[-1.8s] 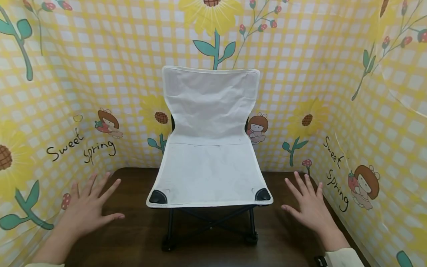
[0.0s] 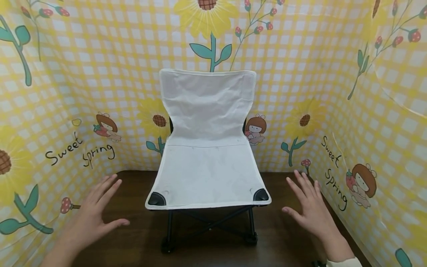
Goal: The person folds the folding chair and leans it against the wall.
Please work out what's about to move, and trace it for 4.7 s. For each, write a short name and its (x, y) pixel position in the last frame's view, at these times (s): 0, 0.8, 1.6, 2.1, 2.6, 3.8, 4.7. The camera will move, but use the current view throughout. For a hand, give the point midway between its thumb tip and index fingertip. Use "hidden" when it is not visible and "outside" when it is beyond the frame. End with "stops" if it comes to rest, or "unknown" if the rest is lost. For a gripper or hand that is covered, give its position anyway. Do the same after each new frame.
left hand: (119, 203) (124, 203) (136, 207) (144, 211) (153, 210) stops
right hand: (276, 193) (272, 196) (264, 199) (259, 199) (252, 203) (241, 206) (245, 203)

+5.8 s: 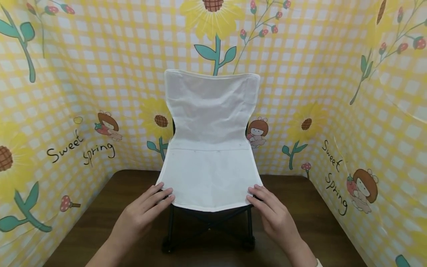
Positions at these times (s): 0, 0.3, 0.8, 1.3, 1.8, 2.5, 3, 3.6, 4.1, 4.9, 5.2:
left hand: (161, 199) (160, 198) (160, 195) (165, 190) (169, 186) (172, 181) unknown
right hand: (244, 200) (244, 200) (245, 197) (243, 194) (242, 189) (240, 185) (238, 183) (237, 180) stops

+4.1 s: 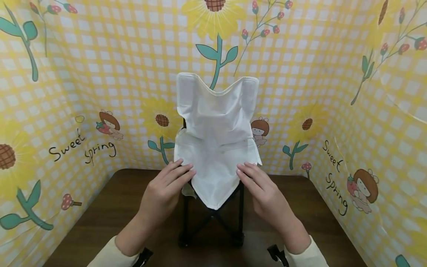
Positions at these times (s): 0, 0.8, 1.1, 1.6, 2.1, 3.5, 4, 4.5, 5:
left hand: (182, 172) (186, 170) (184, 173) (188, 172) (191, 171) (191, 168) (196, 166) (201, 164) (203, 163)
right hand: (237, 176) (237, 176) (238, 178) (238, 175) (236, 173) (229, 170) (226, 167) (223, 165) (221, 164)

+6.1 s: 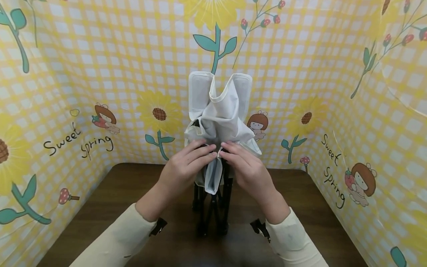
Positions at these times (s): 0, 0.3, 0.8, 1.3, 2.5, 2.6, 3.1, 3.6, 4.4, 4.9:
left hand: (204, 155) (204, 155) (204, 154) (201, 156) (182, 159) (180, 162) (179, 172) (180, 182) (185, 195) (189, 198)
right hand: (218, 156) (216, 156) (215, 156) (215, 159) (243, 160) (243, 161) (243, 169) (239, 178) (232, 188) (226, 193)

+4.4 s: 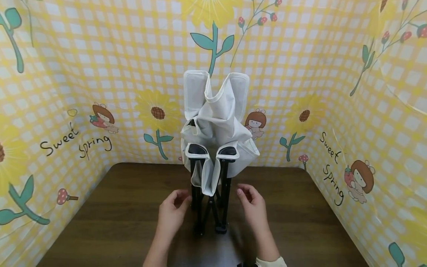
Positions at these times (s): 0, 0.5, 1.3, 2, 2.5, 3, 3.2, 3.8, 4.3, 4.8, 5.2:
left hand: (184, 194) (188, 197) (193, 197) (194, 199) (194, 200) (194, 199) (194, 198) (194, 196) (194, 194) (194, 192) (193, 190)
right hand: (230, 186) (225, 192) (222, 195) (219, 198) (219, 200) (218, 198) (218, 197) (217, 196) (216, 194) (216, 191) (215, 190)

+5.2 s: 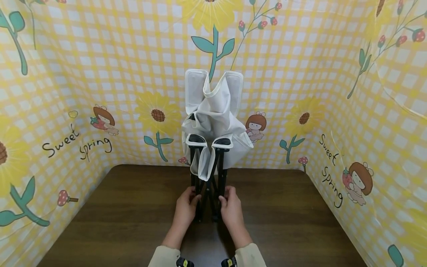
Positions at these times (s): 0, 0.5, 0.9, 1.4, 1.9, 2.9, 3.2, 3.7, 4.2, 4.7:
white folding chair with black frame: (212, 136) (211, 135) (212, 134) (212, 132) (211, 130) (211, 128) (211, 127) stops
left hand: (193, 191) (193, 190) (193, 189) (193, 186) (193, 185) (193, 181) (194, 180) (194, 178) (194, 177) (194, 174)
right hand: (215, 191) (214, 189) (214, 188) (213, 187) (213, 185) (211, 184) (211, 182) (212, 181) (212, 179) (212, 177)

